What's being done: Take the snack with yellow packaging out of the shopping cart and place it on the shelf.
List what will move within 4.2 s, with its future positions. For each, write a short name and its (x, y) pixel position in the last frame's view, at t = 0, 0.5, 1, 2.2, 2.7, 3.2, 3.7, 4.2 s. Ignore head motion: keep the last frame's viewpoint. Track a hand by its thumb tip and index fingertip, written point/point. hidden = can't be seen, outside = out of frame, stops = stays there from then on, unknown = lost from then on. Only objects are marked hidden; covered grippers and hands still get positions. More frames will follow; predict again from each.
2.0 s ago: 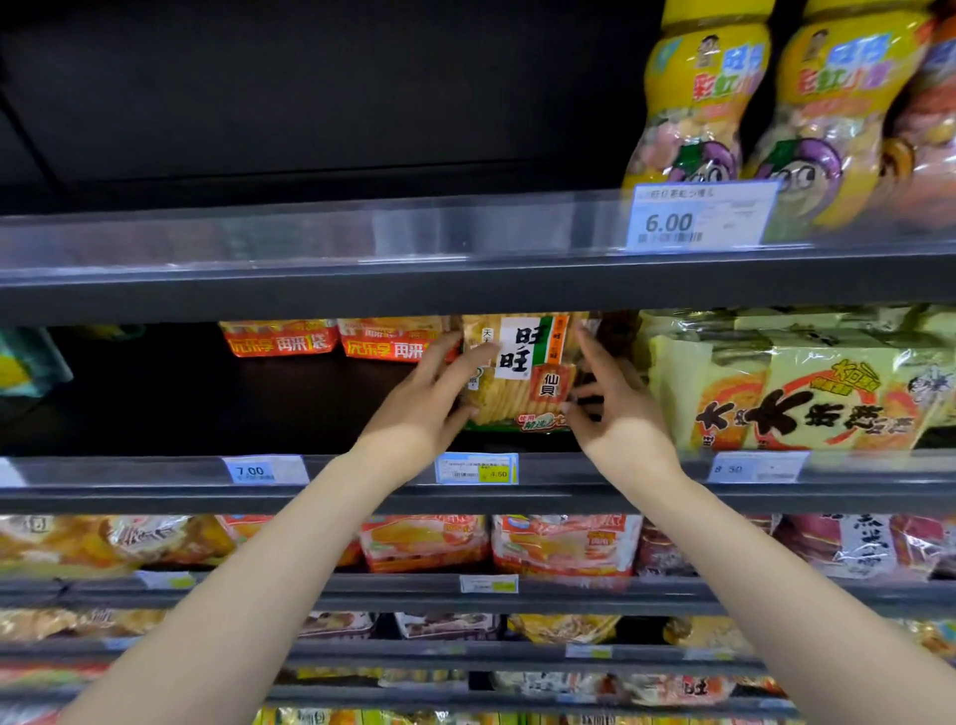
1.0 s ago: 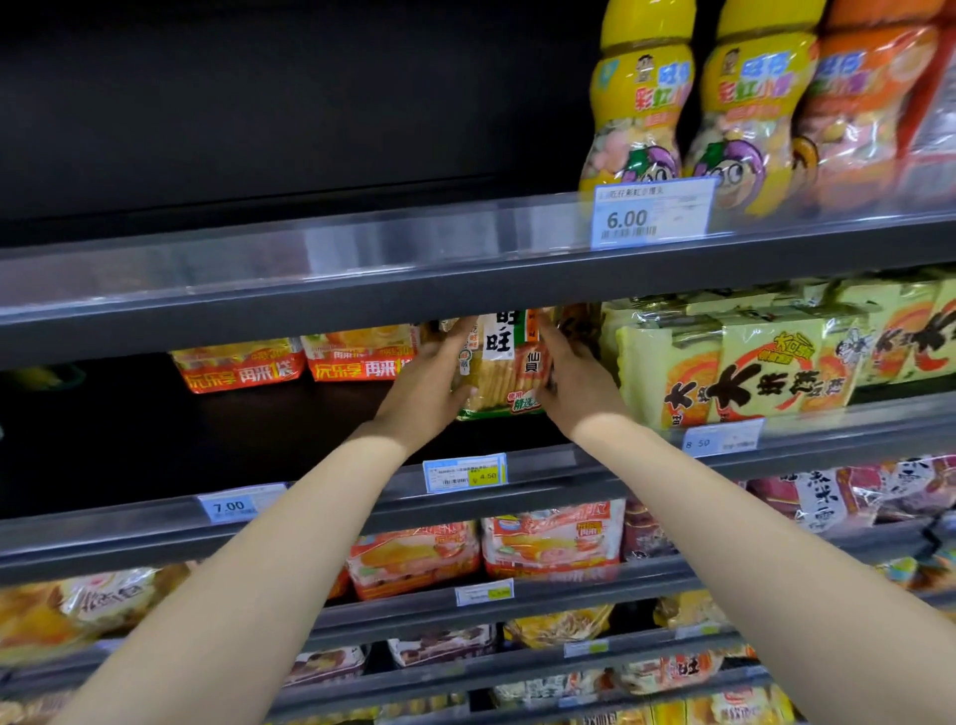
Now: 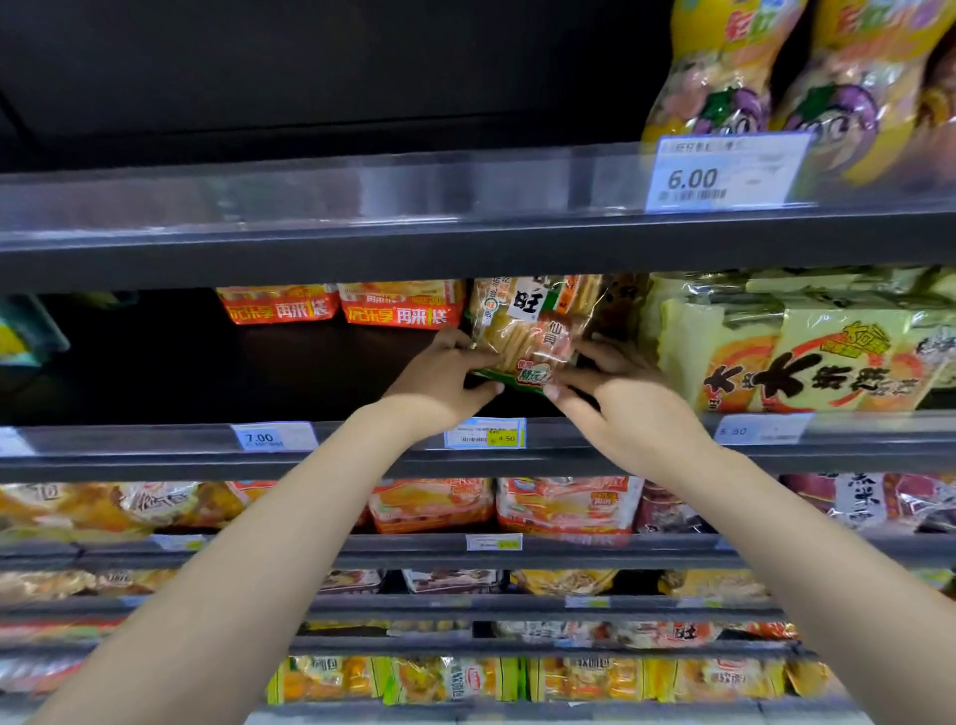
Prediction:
left hand: (499, 380)/(495, 354) (511, 381)/(516, 354) (403, 454)/(405, 397) unknown
right hand: (551, 382)/(548, 369) (534, 365)/(554, 337) (458, 425)/(449, 365) outside unknown

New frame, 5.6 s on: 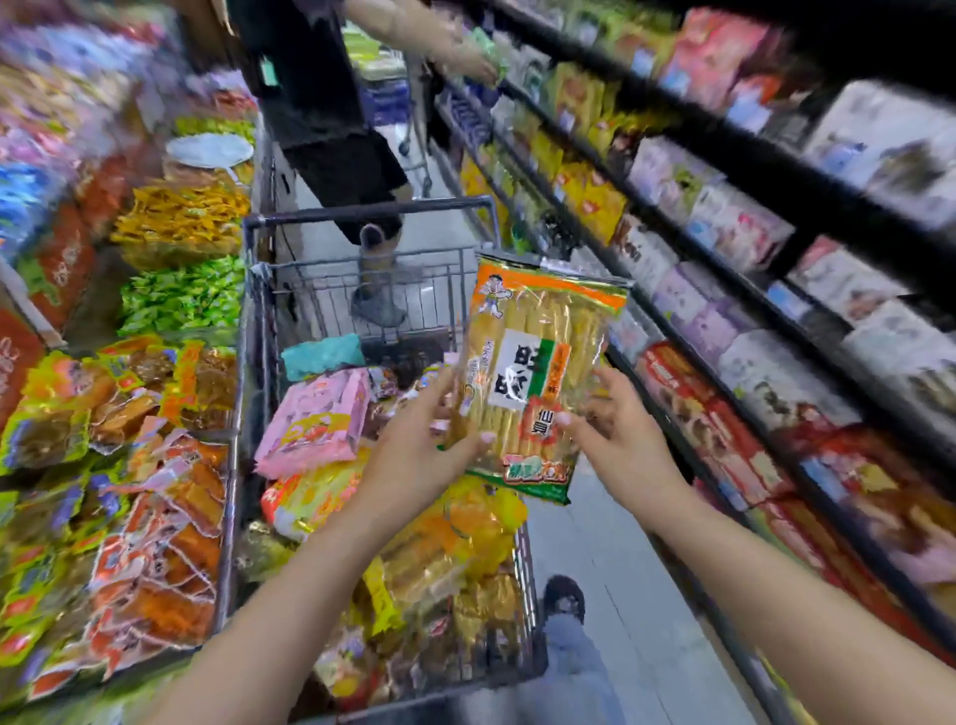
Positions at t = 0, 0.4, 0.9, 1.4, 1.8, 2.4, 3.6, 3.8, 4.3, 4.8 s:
yellow rice cracker pack: (533, 377) outside hidden hidden hidden hidden hidden hidden hidden hidden
left hand: (494, 436)/(478, 371) (885, 575)/(945, 499) unknown
right hand: (557, 414)/(578, 371) outside unknown

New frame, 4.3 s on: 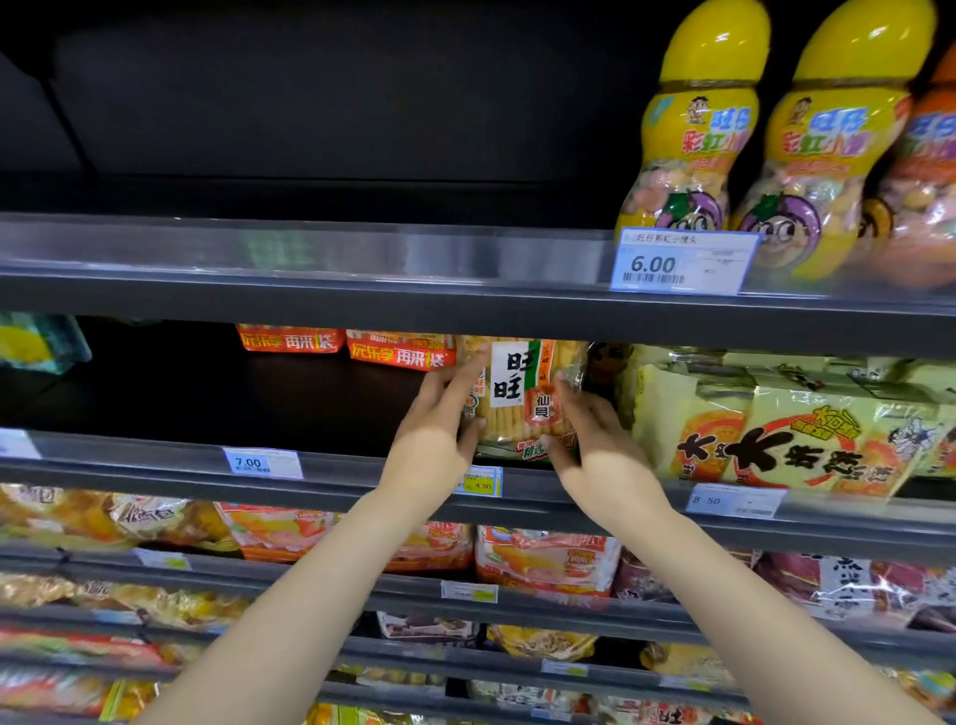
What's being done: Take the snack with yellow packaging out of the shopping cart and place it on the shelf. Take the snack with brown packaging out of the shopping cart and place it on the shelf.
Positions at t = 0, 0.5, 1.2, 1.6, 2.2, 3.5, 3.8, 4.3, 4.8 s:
left hand: (478, 421)/(485, 350) (464, 443)/(456, 369) outside unknown
right hand: (547, 431)/(562, 364) (529, 452)/(528, 397) outside outside unknown

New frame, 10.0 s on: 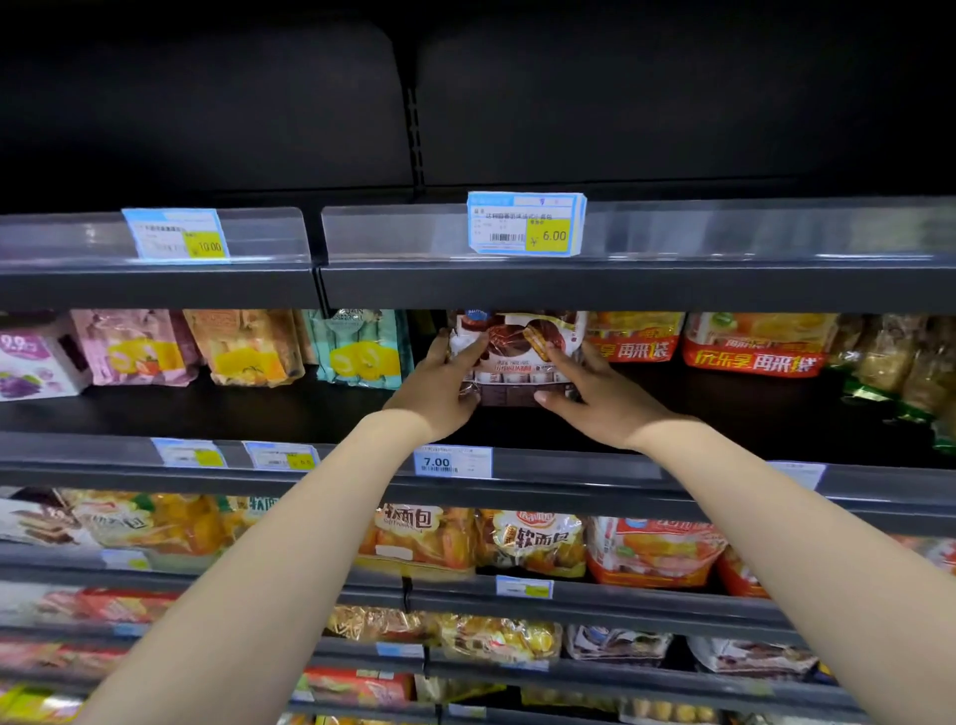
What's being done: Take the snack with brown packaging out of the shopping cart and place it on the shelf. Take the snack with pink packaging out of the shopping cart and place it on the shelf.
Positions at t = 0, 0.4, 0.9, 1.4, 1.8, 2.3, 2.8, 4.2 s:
left hand: (475, 390)/(483, 330) (464, 394)/(463, 342) (379, 499)/(372, 460) outside unknown
right hand: (536, 393)/(541, 339) (557, 398)/(560, 350) (442, 491)/(425, 439) outside outside unknown

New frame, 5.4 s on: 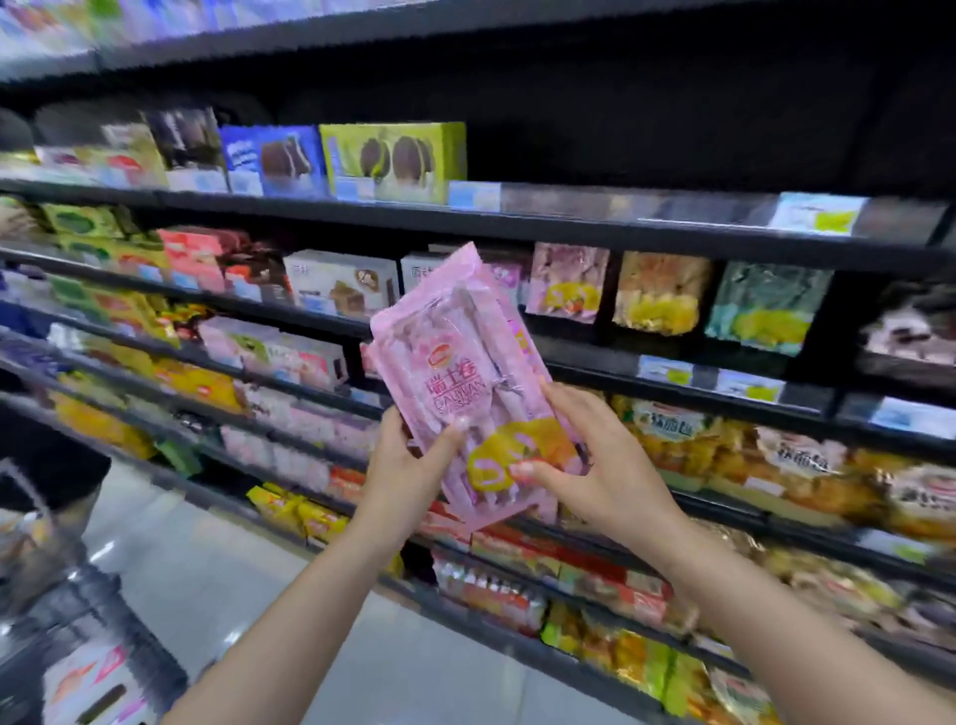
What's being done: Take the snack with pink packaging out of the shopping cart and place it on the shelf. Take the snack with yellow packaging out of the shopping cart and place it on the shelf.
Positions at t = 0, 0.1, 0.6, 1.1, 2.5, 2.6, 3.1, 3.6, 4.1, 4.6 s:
pink Swiss roll pack: (472, 389) (504, 381) (589, 337) (556, 300) (545, 290) (545, 289) (545, 286) (560, 279) hidden hidden
left hand: (465, 421)/(438, 408) (496, 417)/(468, 400) (585, 384)/(547, 345) (554, 331)/(538, 308) (526, 301)/(518, 278) (528, 297)/(518, 276) (529, 292)/(517, 267) (493, 385)/(474, 352) (283, 724)/(231, 696) outside
right hand: (516, 465)/(532, 376) (541, 469)/(568, 369) (662, 402)/(665, 334) (610, 341)/(623, 279) (567, 321)/(571, 296) (564, 320)/(569, 295) (568, 315)/(576, 288) (532, 368)/(524, 339) (355, 618)/(328, 590) outside

